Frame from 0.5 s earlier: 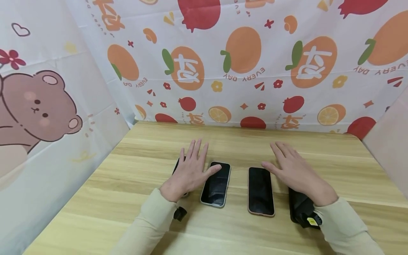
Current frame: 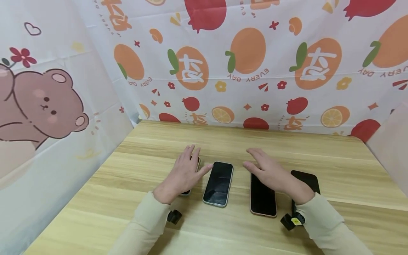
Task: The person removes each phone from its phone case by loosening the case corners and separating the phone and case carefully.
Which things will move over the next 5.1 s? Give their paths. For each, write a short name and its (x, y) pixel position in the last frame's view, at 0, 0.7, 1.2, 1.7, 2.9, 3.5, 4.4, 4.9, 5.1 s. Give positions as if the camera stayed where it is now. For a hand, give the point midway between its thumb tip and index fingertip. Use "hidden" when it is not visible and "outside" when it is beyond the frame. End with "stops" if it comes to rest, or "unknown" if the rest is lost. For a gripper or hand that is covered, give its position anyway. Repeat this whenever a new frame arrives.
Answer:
black-screen smartphone: (191, 176) (191, 176) (191, 176) (182, 176) (183, 169) (192, 164) (217, 174) (221, 178) (221, 178)
light blue phone case: (191, 177) (191, 177) (191, 177) (186, 176) (187, 169) (196, 164) (219, 174) (222, 178) (222, 178)
left hand: (195, 157) (179, 160) (171, 167) (170, 172) (172, 158) (179, 152) (206, 160) (211, 167) (211, 166)
right hand: (234, 157) (199, 165) (186, 166) (181, 171) (186, 163) (196, 157) (222, 152) (225, 155) (226, 154)

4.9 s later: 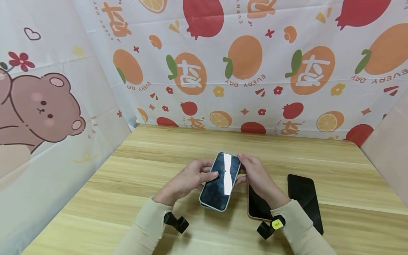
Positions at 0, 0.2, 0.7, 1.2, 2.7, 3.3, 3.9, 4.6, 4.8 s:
black-screen smartphone: (221, 181) (220, 181) (221, 181) (222, 181) (217, 167) stops
light blue phone case: (221, 181) (220, 181) (221, 182) (222, 181) (217, 168) stops
left hand: (209, 171) (209, 170) (210, 170) (210, 170) (202, 159) (204, 160) (205, 162) (205, 165) (205, 166)
right hand: (223, 159) (224, 158) (227, 158) (227, 158) (214, 181) (215, 182) (216, 184) (218, 180) (218, 180)

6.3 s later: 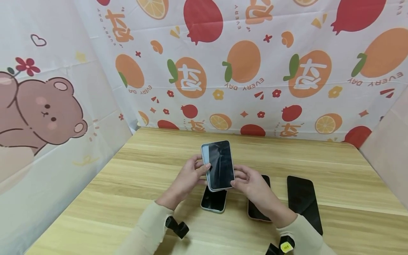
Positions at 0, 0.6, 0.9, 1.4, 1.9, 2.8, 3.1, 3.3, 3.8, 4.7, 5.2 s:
black-screen smartphone: (221, 165) (225, 161) (228, 157) (229, 153) stops
light blue phone case: (207, 161) (203, 166) (196, 169) (185, 176) (182, 180) (182, 182) (181, 182) (181, 182) (184, 179) stops
left hand: (198, 161) (186, 161) (177, 162) (169, 169) (167, 171) (165, 177) (163, 178) (163, 178) (165, 177) (189, 172) (196, 175)
right hand: (220, 175) (224, 171) (227, 166) (227, 160) (228, 158) (226, 159) (227, 157) (227, 156) (227, 156) (222, 168) (218, 177)

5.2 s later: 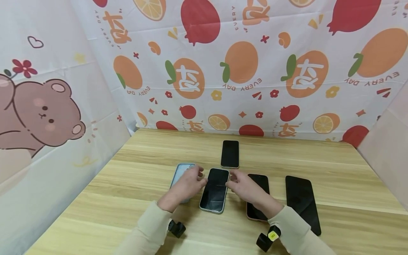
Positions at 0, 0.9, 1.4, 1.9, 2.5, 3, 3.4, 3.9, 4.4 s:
black-screen smartphone: (215, 190) (215, 190) (217, 189) (218, 186) (223, 189) stops
light blue phone case: (215, 191) (215, 190) (217, 190) (218, 187) (223, 190) stops
left hand: (195, 176) (199, 175) (205, 177) (208, 174) (214, 176) stops
right hand: (216, 177) (216, 179) (218, 178) (221, 173) (227, 167) stops

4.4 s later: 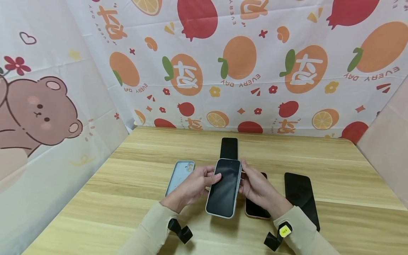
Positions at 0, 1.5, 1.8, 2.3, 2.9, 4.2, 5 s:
black-screen smartphone: (223, 188) (225, 177) (225, 177) (225, 178) (225, 178) (228, 177) (225, 172)
light blue phone case: (223, 188) (225, 177) (225, 177) (225, 179) (226, 178) (227, 178) (224, 174)
left hand: (214, 174) (211, 166) (211, 166) (212, 168) (213, 168) (213, 170) (209, 166)
right hand: (226, 163) (222, 185) (222, 186) (222, 187) (223, 187) (224, 184) (228, 183)

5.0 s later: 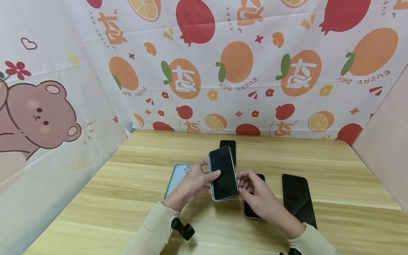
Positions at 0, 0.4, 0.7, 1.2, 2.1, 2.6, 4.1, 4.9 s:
black-screen smartphone: (224, 173) (226, 174) (228, 175) (229, 175) (238, 167) (247, 158) (253, 154) (253, 155)
light blue phone case: (222, 175) (223, 176) (223, 177) (223, 178) (218, 175) (214, 183) (215, 188) (215, 191)
left hand: (208, 168) (209, 169) (211, 169) (207, 169) (199, 168) (197, 174) (194, 177) (199, 173)
right hand: (226, 184) (225, 182) (227, 182) (229, 181) (238, 172) (246, 164) (251, 158) (255, 153)

